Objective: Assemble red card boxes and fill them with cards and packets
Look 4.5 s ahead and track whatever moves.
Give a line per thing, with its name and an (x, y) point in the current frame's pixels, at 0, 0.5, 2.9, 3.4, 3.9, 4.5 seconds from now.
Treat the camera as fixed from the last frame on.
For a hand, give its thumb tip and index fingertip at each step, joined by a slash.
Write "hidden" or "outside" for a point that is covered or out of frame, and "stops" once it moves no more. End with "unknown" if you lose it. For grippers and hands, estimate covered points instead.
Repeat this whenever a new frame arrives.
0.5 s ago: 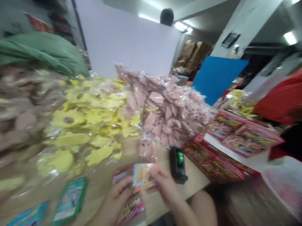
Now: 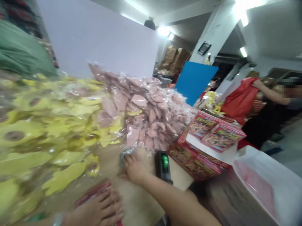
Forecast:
red card box: (98, 201) (118, 193) outside outside outside (142, 191)
blue and green trading cards: (127, 157) (134, 148) hidden hidden hidden hidden
pink toy packet: (139, 154) (140, 163) hidden hidden hidden hidden
left hand: outside/(129, 211) (113, 224)/(117, 178) unknown
right hand: (123, 172)/(124, 159) (140, 149)/(135, 144) outside outside outside (170, 181)/(168, 183)

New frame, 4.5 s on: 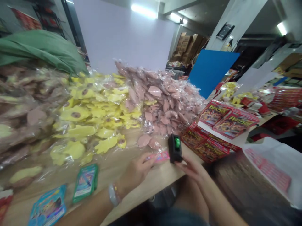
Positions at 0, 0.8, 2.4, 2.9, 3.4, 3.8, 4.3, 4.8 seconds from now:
red card box: (158, 159) (156, 172) (226, 110) hidden hidden hidden hidden hidden
red card box: hidden hidden hidden (177, 181) (166, 221) outside outside outside
left hand: (151, 165)/(159, 158) (142, 180)/(143, 162) unknown
right hand: (181, 156)/(179, 157) (157, 178)/(160, 169) (217, 103)/(227, 94) (195, 179)/(176, 176) (174, 209)/(159, 204) (162, 220)/(152, 202) (160, 215)/(149, 204) (162, 213)/(150, 210)

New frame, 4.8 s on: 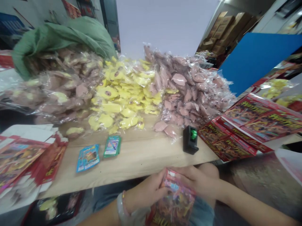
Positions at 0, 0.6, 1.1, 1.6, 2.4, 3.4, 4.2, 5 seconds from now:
red card box: (173, 201) (171, 189) (173, 144) (176, 145) (185, 151) hidden hidden hidden
red card box: hidden hidden hidden hidden hidden (142, 149) (149, 145) (147, 147)
blue and green trading cards: hidden hidden hidden hidden hidden hidden (159, 145) (170, 148)
left hand: (167, 191)/(174, 173) (166, 174)/(166, 167) (166, 146)/(176, 140) (168, 149)/(176, 145) (170, 153)/(177, 137) unknown
right hand: (174, 178)/(163, 175) (186, 177)/(183, 179) (200, 147)/(198, 142) (191, 141)/(190, 144) (174, 157)/(177, 156) (107, 151)/(106, 152) (163, 154)/(158, 140) (169, 145)/(167, 143)

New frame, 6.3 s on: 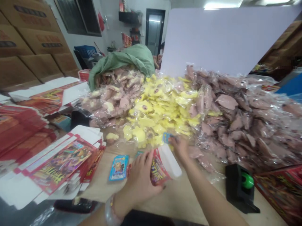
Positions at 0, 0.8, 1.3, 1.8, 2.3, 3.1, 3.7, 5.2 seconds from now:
red card box: (158, 166) (180, 191) (199, 209) outside outside outside outside outside
blue and green trading cards: (168, 139) (233, 186) (234, 217) hidden hidden hidden hidden hidden
yellow toy packet: (161, 139) (215, 191) hidden hidden hidden hidden hidden hidden
left hand: (161, 185)/(154, 150) (200, 218)/(198, 172) outside/(208, 183) outside/(206, 208) outside/(199, 216) outside outside/(193, 202) outside
right hand: (174, 138)/(175, 140) (232, 184)/(232, 187) (229, 200)/(212, 200) outside/(216, 224) outside outside outside outside

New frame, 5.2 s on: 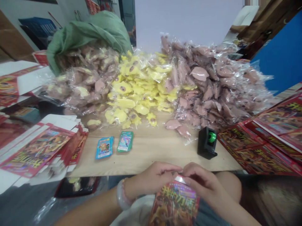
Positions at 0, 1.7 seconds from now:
red card box: (175, 204) (185, 144)
left hand: (177, 177)/(183, 170) (179, 149)/(184, 138)
right hand: (186, 178)/(184, 182) (209, 145)/(211, 147)

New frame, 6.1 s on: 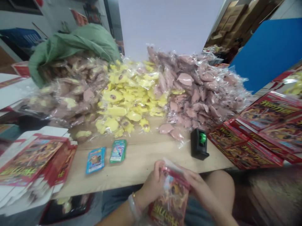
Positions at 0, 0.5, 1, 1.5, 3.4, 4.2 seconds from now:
red card box: (170, 196) (175, 212) (176, 212) (176, 212) (177, 147) hidden
left hand: (166, 173)/(166, 167) (170, 187)/(171, 167) (171, 188)/(172, 166) (172, 187)/(174, 167) (172, 153)/(176, 144) (151, 166)/(151, 142)
right hand: (181, 173)/(173, 169) (181, 184)/(171, 176) (184, 190)/(173, 178) (184, 185)/(174, 177) (206, 151)/(204, 153) (170, 152)/(168, 149)

